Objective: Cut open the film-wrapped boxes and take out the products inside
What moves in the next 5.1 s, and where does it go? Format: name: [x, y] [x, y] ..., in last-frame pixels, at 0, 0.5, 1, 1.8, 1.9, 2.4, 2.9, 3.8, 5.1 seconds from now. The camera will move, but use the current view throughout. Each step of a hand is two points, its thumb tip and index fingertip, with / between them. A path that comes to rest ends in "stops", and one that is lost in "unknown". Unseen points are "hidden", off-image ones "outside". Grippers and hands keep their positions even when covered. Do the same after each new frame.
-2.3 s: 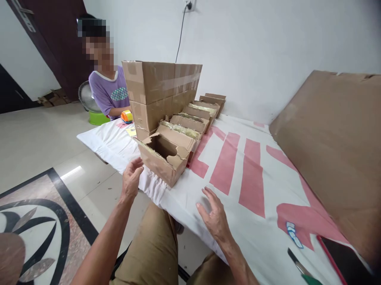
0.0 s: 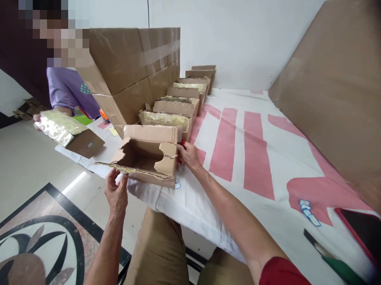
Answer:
open cardboard box with torn flaps: [148, 159] [154, 151] [148, 154] stops
cardboard box with yellowish film on top: [70, 133] [70, 133] [70, 133] [70, 133] [70, 133] [70, 133] [70, 133] [70, 133] [105, 238]
small blue-bordered label: [177, 185] [177, 185] [177, 184] [187, 208] [212, 220] [331, 238] [330, 234] stops
left hand: [127, 173]/[119, 169] [129, 160]/[125, 154] [144, 180]/[138, 171] [156, 190]/[153, 178] [159, 193]/[156, 181] [180, 203]/[181, 195] [178, 204]/[177, 194] [92, 161]/[72, 154] [70, 244]/[86, 226]
right hand: [176, 146]/[172, 146] [183, 138]/[177, 144] [183, 182]/[177, 182] [197, 205]/[191, 201] [221, 219]/[213, 211] [342, 241]/[331, 238] [343, 236]/[331, 226] [165, 201]/[160, 193] [165, 274]/[163, 235]

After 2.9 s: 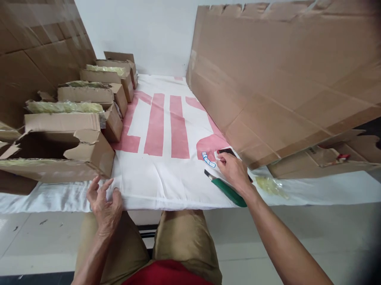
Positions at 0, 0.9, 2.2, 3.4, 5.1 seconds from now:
cardboard box with yellowish film on top: [12, 179] [12, 179] [15, 248] [155, 165] [155, 165]
left hand: [115, 189]/[112, 180] outside outside [96, 170]/[58, 163] unknown
right hand: [216, 161]/[213, 158] [98, 193]/[92, 188] [96, 253]/[85, 223] [171, 181]/[175, 172] [171, 181]/[175, 173]

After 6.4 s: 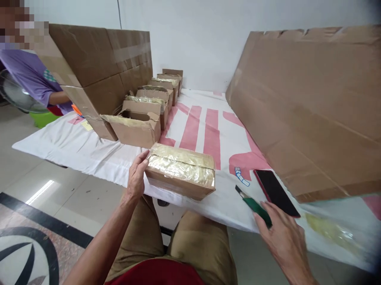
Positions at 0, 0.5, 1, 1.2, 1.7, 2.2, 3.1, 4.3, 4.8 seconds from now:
green utility knife: [256, 207] [267, 204] [186, 165] [173, 159] [171, 160] [207, 165] [181, 164] [177, 166] [162, 163]
left hand: [147, 159]/[149, 151] [152, 158]/[153, 145] [154, 162]/[162, 152] stops
right hand: [254, 210]/[254, 201] [269, 213]/[264, 205] [193, 169]/[189, 164] [179, 160]/[182, 160] [181, 161]/[186, 162] [214, 168]/[215, 166] [194, 165]/[199, 170] [196, 166]/[199, 167] [184, 164]/[188, 166]

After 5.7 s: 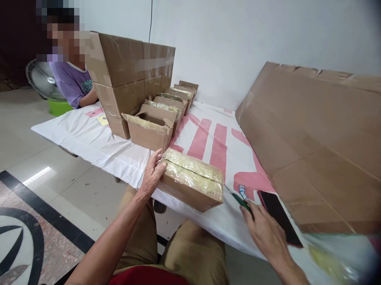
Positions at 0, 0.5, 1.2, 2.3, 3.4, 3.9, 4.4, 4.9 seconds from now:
green utility knife: [243, 203] [234, 212] stops
green and white drink carton: hidden hidden [179, 176] [179, 176] [179, 176] [164, 169] [185, 161] [103, 181]
left hand: [165, 163]/[161, 150] [164, 171]/[161, 161] [150, 174]/[153, 167] [159, 182]/[169, 176] [161, 175]/[161, 160] [163, 176]/[161, 158] [153, 173]/[152, 158] [114, 183]/[112, 172]
right hand: [246, 206]/[244, 201] [220, 196]/[221, 186] [223, 209]/[215, 200] [212, 153]/[211, 148] [227, 188]/[225, 192] [180, 180]/[178, 179] [198, 170]/[197, 163] [115, 190]/[116, 161]

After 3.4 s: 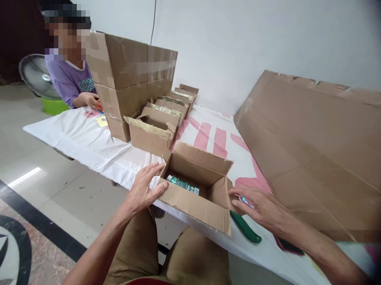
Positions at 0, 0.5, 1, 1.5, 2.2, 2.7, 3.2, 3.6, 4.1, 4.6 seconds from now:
cardboard box with yellowish film on top: [196, 186] [194, 182] [200, 181] [200, 181] [200, 181] [200, 181] [200, 181] [200, 181] [178, 177] [130, 155]
green and white drink carton: [183, 185] [168, 176] [200, 174] [108, 195] [144, 152] [144, 152] [143, 149] [143, 149] [143, 149] hidden
left hand: [165, 182]/[164, 166] [166, 183]/[164, 164] [158, 181]/[156, 165] [118, 195]/[114, 180] [143, 147]/[141, 150] [144, 155]/[132, 154] [147, 159]/[140, 152] [153, 189]/[147, 171] [148, 170]/[147, 167] [102, 154]/[106, 157]
right hand: [233, 196]/[230, 199] [183, 186]/[180, 185] [205, 179]/[203, 171] [118, 202]/[120, 170] [180, 240]/[173, 234] unknown

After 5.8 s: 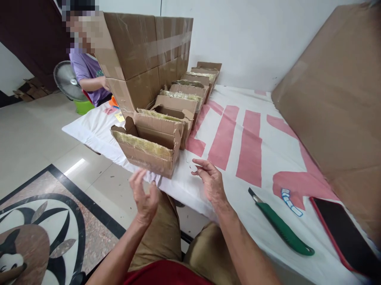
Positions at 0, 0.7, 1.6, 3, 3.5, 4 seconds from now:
small white scrap: [193, 167] [201, 195] [228, 229] [309, 205] hidden hidden
left hand: [154, 180]/[148, 168] [194, 196]/[198, 197] [230, 235]/[224, 235] [212, 211]/[216, 215] [199, 196]/[203, 197] [197, 194]/[201, 194]
right hand: [197, 168]/[193, 162] [203, 199]/[200, 189] [238, 234]/[237, 238] [317, 212]/[306, 208] [201, 161]/[194, 162] [197, 162]/[191, 162]

